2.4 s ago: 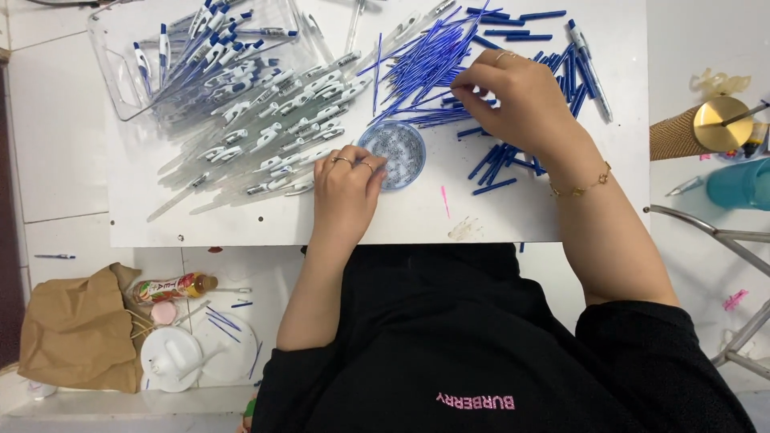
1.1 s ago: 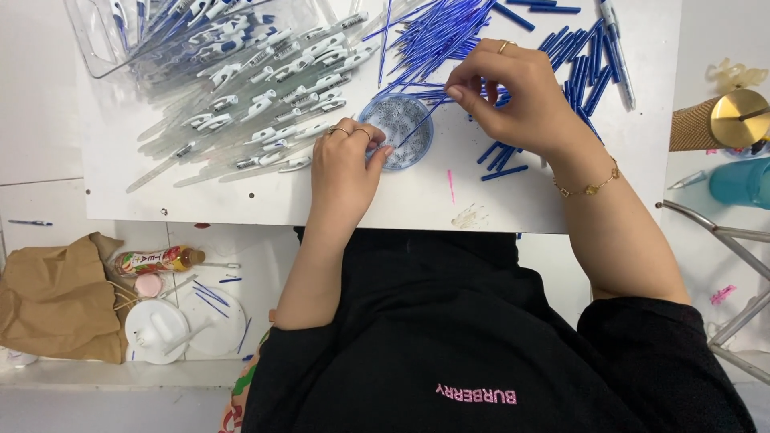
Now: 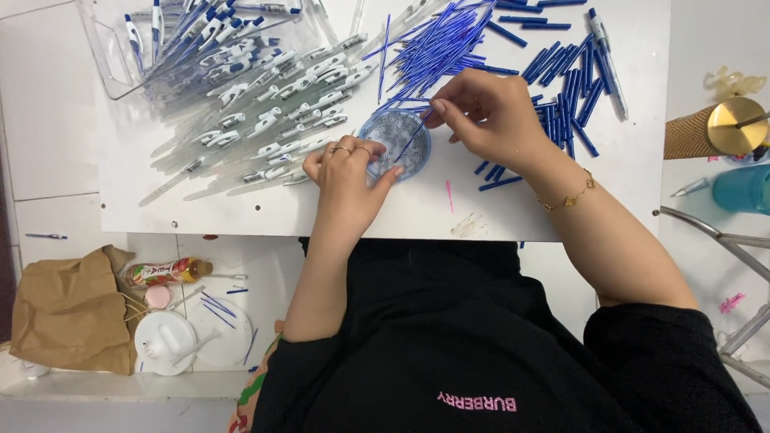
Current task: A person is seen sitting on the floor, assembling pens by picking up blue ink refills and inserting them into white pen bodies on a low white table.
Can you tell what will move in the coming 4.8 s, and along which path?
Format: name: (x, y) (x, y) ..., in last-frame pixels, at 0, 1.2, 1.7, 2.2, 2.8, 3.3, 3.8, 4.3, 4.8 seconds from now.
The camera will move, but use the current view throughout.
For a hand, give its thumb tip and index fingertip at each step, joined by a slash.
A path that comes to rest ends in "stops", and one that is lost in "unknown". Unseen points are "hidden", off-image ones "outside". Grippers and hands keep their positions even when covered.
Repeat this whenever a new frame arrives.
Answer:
thin blue ink refill: (413, 135) (410, 126) (403, 133) (421, 130) (404, 156) (368, 144) (400, 131) (413, 131) (415, 129)
dark blue plastic tube: hidden hidden hidden hidden hidden hidden (471, 90) (466, 68) (460, 77)
left hand: (401, 170)/(384, 155) (409, 169)/(387, 146) (391, 162)/(386, 143) (391, 149)/(389, 140) (407, 156)/(401, 150) (384, 146)/(384, 146) (406, 153)/(389, 150) (397, 151)/(390, 150) (397, 149)/(390, 150)
right hand: (433, 109)/(440, 108) (438, 99)/(446, 96) (433, 112)/(444, 106) (434, 118)/(448, 108) (420, 149)/(421, 131) (481, 83)/(472, 70) (475, 92)/(468, 84) (458, 81)/(465, 70) (452, 90)/(459, 77)

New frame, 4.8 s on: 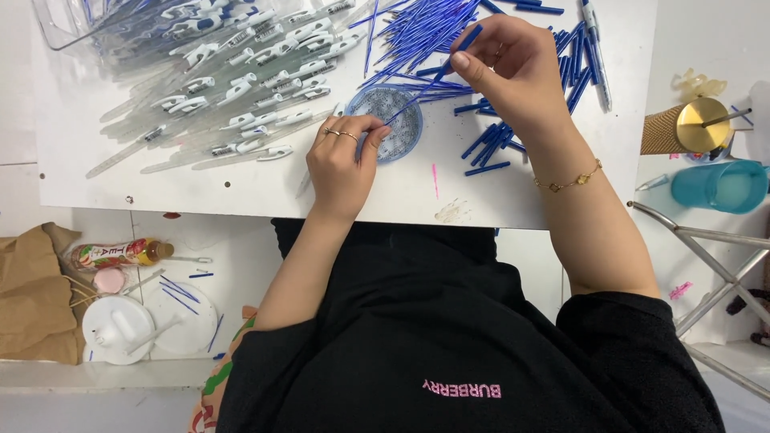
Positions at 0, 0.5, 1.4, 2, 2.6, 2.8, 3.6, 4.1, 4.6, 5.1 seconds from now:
thin blue ink refill: (408, 105) (407, 102) (406, 101) (403, 108) (427, 77) (427, 74) (412, 101) (409, 103) (409, 107) (407, 109)
dark blue plastic tube: (458, 52) (457, 51) (459, 57) (442, 80) (485, 34) (483, 36) (459, 57) (455, 57) (451, 65) (450, 65)
white and clear pen body: hidden hidden hidden hidden hidden (209, 147) (324, 144) (319, 150) stops
left hand: (386, 126)/(379, 127) (384, 126)/(377, 126) (380, 125)/(374, 124) (379, 124)/(373, 123) (236, 144)/(221, 127) (243, 146)/(230, 129) (367, 154)/(351, 131) (373, 166)/(352, 149) (367, 162)/(347, 147) (366, 162)/(346, 148)
right hand: (450, 65)/(457, 51) (443, 66)/(456, 51) (446, 68)/(453, 54) (433, 91)/(437, 78) (479, 34)/(473, 39) (477, 35)/(469, 38) (446, 59)/(450, 55) (442, 61)/(445, 57) (438, 68)/(442, 63) (437, 68)/(441, 63)

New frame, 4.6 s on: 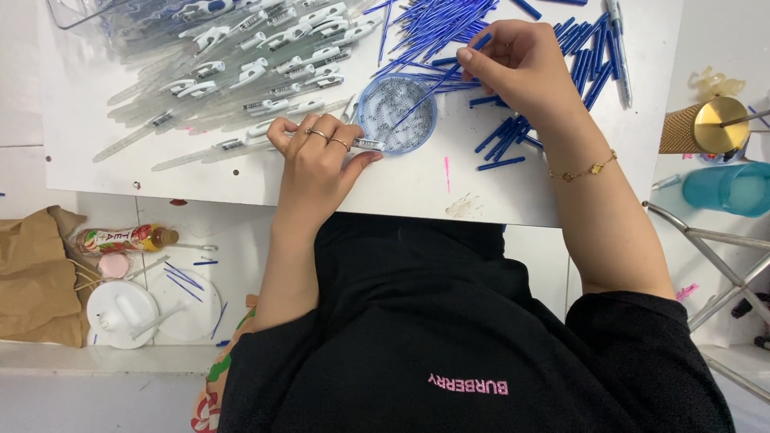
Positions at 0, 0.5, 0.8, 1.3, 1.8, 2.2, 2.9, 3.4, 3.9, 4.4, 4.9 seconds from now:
thin blue ink refill: (426, 97) (424, 99) (422, 103) (418, 108) (426, 114) (418, 123) (417, 118) (419, 118) (417, 115) (425, 106) (426, 108)
dark blue plastic tube: (472, 54) (471, 54) (467, 59) (472, 60) (474, 67) (466, 75) (460, 75) (454, 86) (459, 81) (487, 61) (468, 78)
white and clear pen body: (332, 138) (333, 139) (332, 139) (332, 139) (333, 140) (332, 140) (344, 144) (349, 138) (347, 143) stops
round blue dish of springs: (397, 114) (397, 114) (397, 114) (397, 114) (397, 114) (397, 114) (397, 114) (401, 123) (406, 135) stops
left hand: (381, 153)/(362, 137) (380, 152)/(361, 137) (380, 153)/(360, 138) (378, 151)/(360, 139) (378, 151)/(361, 139) (378, 152)/(360, 139) (384, 155)/(374, 141) (375, 148)/(381, 140) (382, 153)/(381, 141) (383, 152)/(385, 128) (383, 149)/(382, 125)
right hand: (459, 57)/(463, 51) (457, 57)/(462, 52) (456, 60)/(459, 56) (455, 71)/(459, 62) (459, 76)/(466, 68) (458, 78)/(462, 76) (449, 83)/(454, 77) (436, 105)/(440, 89) (440, 97)/(447, 86) (457, 82)/(469, 68) (446, 92)/(455, 80)

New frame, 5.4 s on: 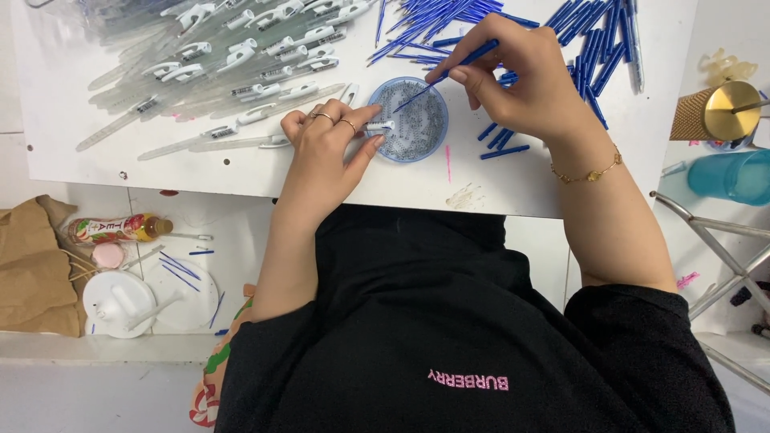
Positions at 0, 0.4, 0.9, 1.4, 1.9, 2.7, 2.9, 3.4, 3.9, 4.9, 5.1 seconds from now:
thin blue ink refill: (426, 90) (422, 98) (423, 94) (446, 97) (436, 99) (436, 96) (437, 97) (436, 98) (433, 103) stops
dark blue plastic tube: (473, 58) (467, 66) (470, 64) (481, 77) (508, 76) (492, 77) (492, 77) (509, 70) (507, 74) (504, 78) (503, 79)
white and clear pen body: (340, 130) (341, 130) (340, 127) (343, 135) (364, 139) (339, 126) (336, 131) (330, 139) (330, 142) (333, 143) (339, 143)
round blue dish of springs: (407, 120) (408, 121) (408, 120) (407, 107) (417, 100) stops
left hand: (382, 139)/(381, 110) (383, 138)/(382, 109) (383, 138)/(382, 110) (394, 138)/(381, 107) (406, 133)/(390, 112) (377, 116)/(378, 108) (375, 123)/(374, 114) (375, 133)/(373, 127) (375, 136)/(373, 130) (381, 137)/(378, 131) (387, 139)/(386, 132)
right hand: (448, 74)/(459, 60) (443, 81)/(453, 69) (445, 79)/(454, 68) (452, 96)/(472, 85) (466, 93)/(485, 83) (475, 92)/(464, 83) (476, 91)/(464, 82) (481, 92)/(473, 81) (481, 94)/(473, 83) (480, 97)/(472, 89) (480, 98)/(473, 91)

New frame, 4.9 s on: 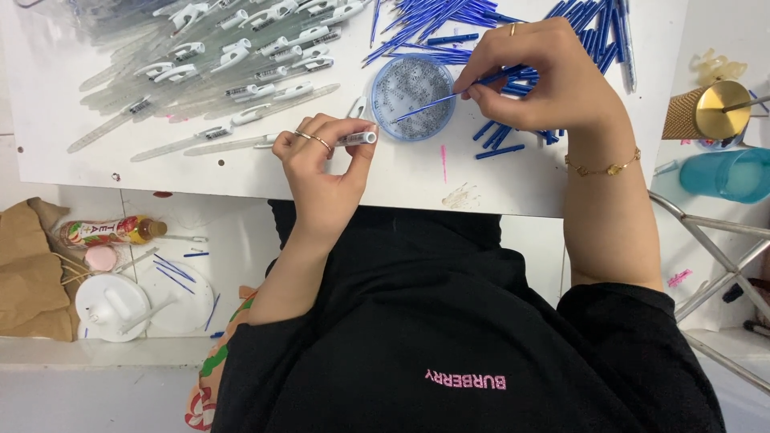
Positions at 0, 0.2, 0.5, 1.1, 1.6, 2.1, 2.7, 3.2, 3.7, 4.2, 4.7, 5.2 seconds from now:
dark blue plastic tube: (498, 77) (497, 78) (504, 74) (492, 86) (504, 77) (504, 75) (466, 124) (498, 124) hidden hidden hidden hidden
white and clear pen body: (327, 142) (334, 143) (333, 144) (344, 145) (331, 132) (331, 132) (394, 127) (436, 119) hidden hidden hidden hidden
left hand: (375, 136)/(373, 130) (382, 138)/(381, 131) (381, 139)/(379, 132) (390, 145)/(389, 138) (373, 121)/(360, 96) (373, 120)/(365, 102) (433, 124)/(422, 104) (470, 119)/(463, 97) outside (353, 99)/(352, 75) (371, 53)/(373, 44) (361, 53)/(368, 47)
right hand: (475, 95)/(467, 88) (474, 97)/(467, 90) (478, 98)/(470, 89) (465, 108)/(457, 104) (473, 101)/(467, 92) (474, 97)/(466, 88) (463, 77)/(415, 61) (620, 43)/outside (491, 23)/outside (475, 44)/(471, 27) (481, 30)/(481, 30) (511, 17)/(507, 10)

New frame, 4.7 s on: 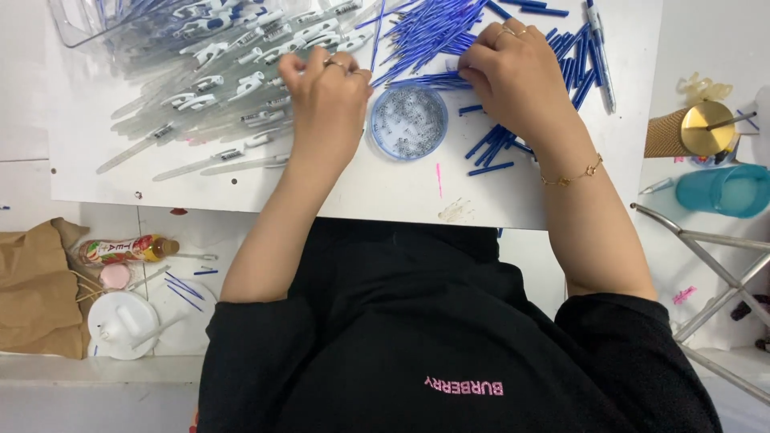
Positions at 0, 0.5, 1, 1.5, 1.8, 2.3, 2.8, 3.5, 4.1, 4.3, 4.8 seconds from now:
thin blue ink refill: hidden (450, 52) (450, 51) (450, 54) (445, 63) (439, 76) (432, 77) (430, 78) (415, 95) (414, 98) (407, 90)
left hand: (366, 84)/(369, 76) (358, 84)/(364, 79) (365, 80)/(369, 72) (403, 130)/(415, 119) (397, 127)/(408, 121) (391, 117)/(396, 114) (375, 108)/(371, 102) (373, 108)/(369, 101) (380, 112)/(379, 105) (386, 117)/(383, 99) (392, 112)/(390, 104)
right hand: (465, 62)/(465, 61) (490, 49)/(486, 43) (487, 45)/(486, 42) (487, 45)/(486, 44) (480, 53)/(480, 50) (478, 55)/(476, 51) (471, 56)/(471, 53) (467, 59)/(471, 56) (451, 79)/(451, 75) (447, 83)/(448, 81) (453, 83)/(455, 68)

